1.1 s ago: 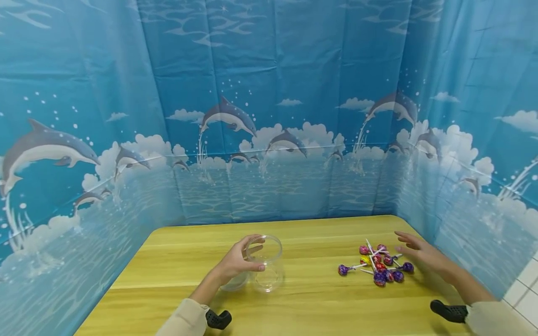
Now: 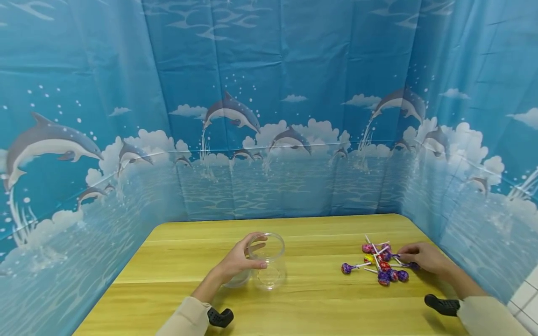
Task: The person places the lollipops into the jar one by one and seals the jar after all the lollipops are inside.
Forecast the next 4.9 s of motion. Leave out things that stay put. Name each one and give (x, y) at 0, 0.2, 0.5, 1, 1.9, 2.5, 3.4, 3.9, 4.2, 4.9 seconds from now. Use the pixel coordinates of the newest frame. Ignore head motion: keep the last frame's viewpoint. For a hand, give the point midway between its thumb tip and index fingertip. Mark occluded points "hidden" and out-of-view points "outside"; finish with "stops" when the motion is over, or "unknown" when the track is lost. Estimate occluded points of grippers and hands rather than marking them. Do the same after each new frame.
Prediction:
purple lollipop: (387, 256) (389, 253) (386, 246) (369, 232) (327, 224) (296, 225) (265, 244) (255, 257) (256, 270) (263, 271)
right hand: (407, 255) (409, 250) (409, 243) (388, 231) (346, 221) (316, 222) (281, 236) (264, 251) (262, 251) (269, 242)

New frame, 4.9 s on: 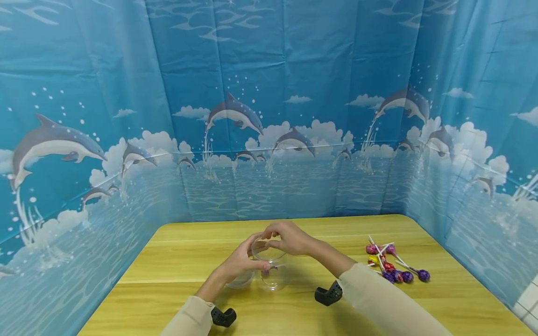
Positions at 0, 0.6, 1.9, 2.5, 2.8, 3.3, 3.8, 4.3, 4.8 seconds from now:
purple lollipop: (424, 275) (424, 275) (424, 275) (424, 275) (424, 275) (411, 278) (411, 279) (388, 252) (367, 243)
right hand: (272, 243) (290, 238) (356, 240) (390, 253) (403, 260) (408, 263) (404, 257) (393, 240) (380, 234)

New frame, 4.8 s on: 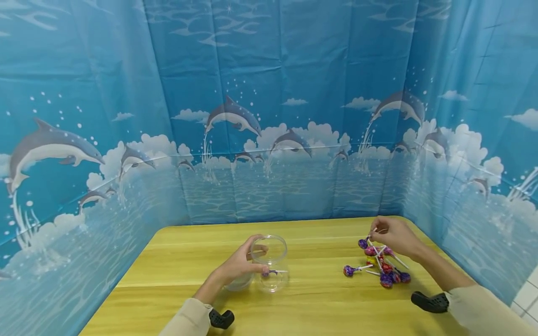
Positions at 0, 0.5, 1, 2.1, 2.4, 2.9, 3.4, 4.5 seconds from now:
purple lollipop: (363, 244) (331, 239) (298, 234) (257, 263) (258, 269) (262, 281) stops
right hand: (377, 234) (351, 231) (319, 227) (267, 252) (263, 253) (267, 246) (277, 241) (311, 233)

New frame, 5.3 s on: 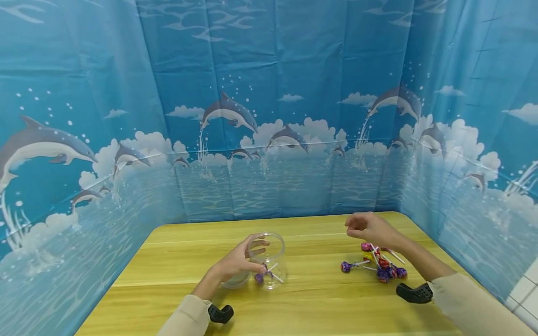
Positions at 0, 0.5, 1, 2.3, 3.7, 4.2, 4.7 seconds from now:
pink lollipop: (385, 245) (385, 245) (384, 246) (363, 227) (297, 224) (276, 231) (267, 243)
right hand: (354, 230) (389, 242) (404, 255) (385, 231) (320, 223) (297, 228) (281, 233)

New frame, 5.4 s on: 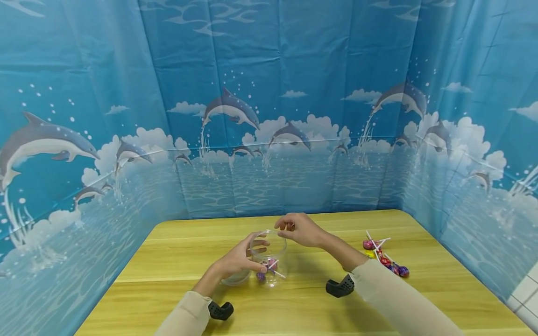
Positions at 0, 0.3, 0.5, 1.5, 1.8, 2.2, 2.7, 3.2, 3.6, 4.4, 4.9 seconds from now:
purple lollipop: (403, 272) (403, 272) (403, 272) (403, 272) (403, 272) (403, 272) (403, 272) (401, 270) (406, 268) (382, 243) (366, 227)
right hand: (284, 232) (290, 231) (295, 230) (341, 225) (355, 225) (375, 232) (395, 254) (393, 255) (394, 251) (399, 234) (391, 222)

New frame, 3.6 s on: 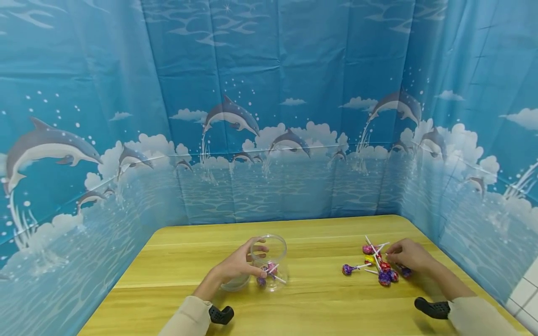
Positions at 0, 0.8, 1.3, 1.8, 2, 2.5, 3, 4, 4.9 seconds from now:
purple lollipop: (406, 272) (382, 247) (366, 231) (334, 227) (318, 227) (285, 231) (261, 242) (263, 268) (263, 268)
right hand: (394, 256) (398, 238) (390, 226) (358, 220) (342, 220) (308, 222) (281, 231) (264, 247) (290, 234)

